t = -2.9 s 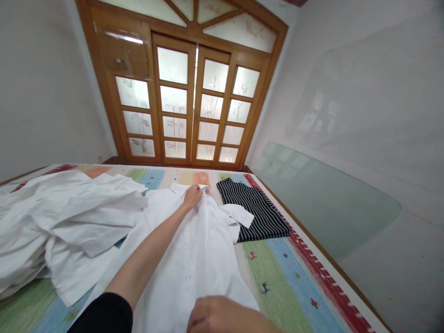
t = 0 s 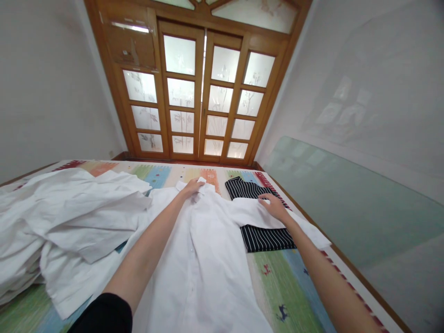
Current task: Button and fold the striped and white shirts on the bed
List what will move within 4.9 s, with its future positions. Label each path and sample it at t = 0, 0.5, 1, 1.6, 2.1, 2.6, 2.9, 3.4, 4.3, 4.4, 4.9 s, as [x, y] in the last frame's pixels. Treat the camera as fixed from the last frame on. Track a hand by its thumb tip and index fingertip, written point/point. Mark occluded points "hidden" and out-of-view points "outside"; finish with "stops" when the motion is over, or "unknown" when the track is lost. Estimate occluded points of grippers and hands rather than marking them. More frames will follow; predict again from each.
white button-up shirt: [198, 248] [199, 249] [200, 249] [200, 251] [195, 260] [189, 270] [186, 273] [184, 277] [179, 286] [179, 287] [187, 265]
left hand: [204, 184]/[204, 185] [202, 185]/[204, 184] [202, 185]/[201, 184] [196, 189]/[196, 182] [167, 197]/[169, 195] [113, 183]/[113, 184] [96, 169]/[89, 171] [103, 220]/[108, 210] [84, 205]/[87, 206] [84, 206]/[87, 207] [130, 238]/[126, 233]
right hand: [260, 200]/[258, 199] [243, 196]/[243, 199] [251, 199]/[253, 202] [212, 237]/[209, 235] outside outside outside outside outside outside outside

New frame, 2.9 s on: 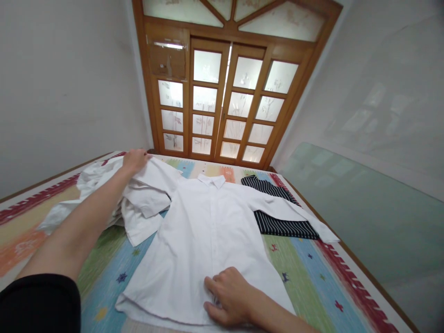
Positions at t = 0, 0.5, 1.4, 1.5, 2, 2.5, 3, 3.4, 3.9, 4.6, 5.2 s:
left hand: [151, 156]/[146, 157] [155, 191]/[156, 185] [145, 179]/[145, 180] [145, 179]/[145, 180] [170, 207]/[166, 204] [166, 200]/[163, 201] outside/[138, 287] [111, 311]/[104, 308] [93, 322]/[91, 325] [133, 266]/[130, 268] [181, 186]/[183, 184]
right hand: [208, 312]/[213, 294] [143, 310]/[153, 291] outside/[121, 332] outside [176, 267]/[179, 262] [244, 234]/[242, 229] outside/[280, 288] [303, 315]/[293, 307] [300, 332]/outside [258, 259]/[263, 269] [220, 187]/[217, 187]

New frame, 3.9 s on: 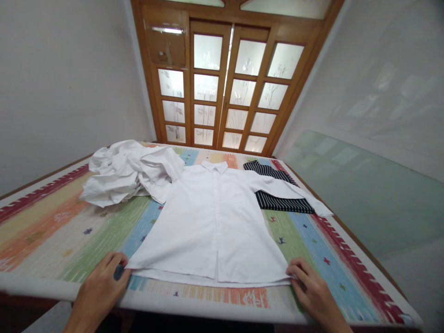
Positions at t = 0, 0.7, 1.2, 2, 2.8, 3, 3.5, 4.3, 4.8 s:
left hand: [127, 266]/[125, 268] [155, 226]/[152, 229] [187, 169]/[189, 168] [180, 170]/[183, 168] [212, 168]/[215, 168] [212, 167]/[214, 168] [214, 167]/[212, 165] [214, 166]/[210, 165] [215, 167]/[214, 168]
right hand: [291, 275]/[286, 277] [258, 223]/[262, 231] [224, 170]/[221, 170] [221, 170]/[219, 170] [217, 169]/[216, 169] stops

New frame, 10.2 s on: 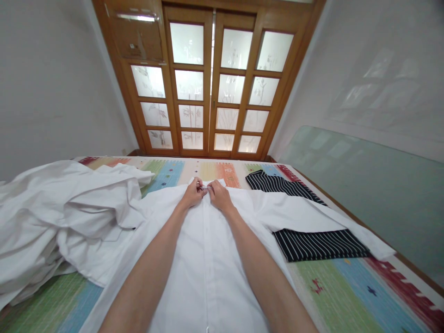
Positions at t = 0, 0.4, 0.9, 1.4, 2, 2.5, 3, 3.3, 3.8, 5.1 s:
left hand: [206, 192]/[202, 186] [205, 192]/[206, 188] [204, 190]/[204, 188] [207, 192]/[203, 187] [199, 187]/[200, 184] [202, 193]/[203, 187] [199, 188]/[204, 186] [200, 191]/[202, 190] [198, 206]/[202, 207] [205, 205]/[206, 205]
right hand: [209, 189]/[206, 189] [209, 190]/[206, 189] [211, 191]/[206, 190] [210, 188]/[207, 188] [212, 187]/[210, 188] [215, 191]/[211, 188] [219, 189]/[213, 186] [217, 187]/[217, 187] [216, 196]/[214, 194] [211, 204]/[207, 206]

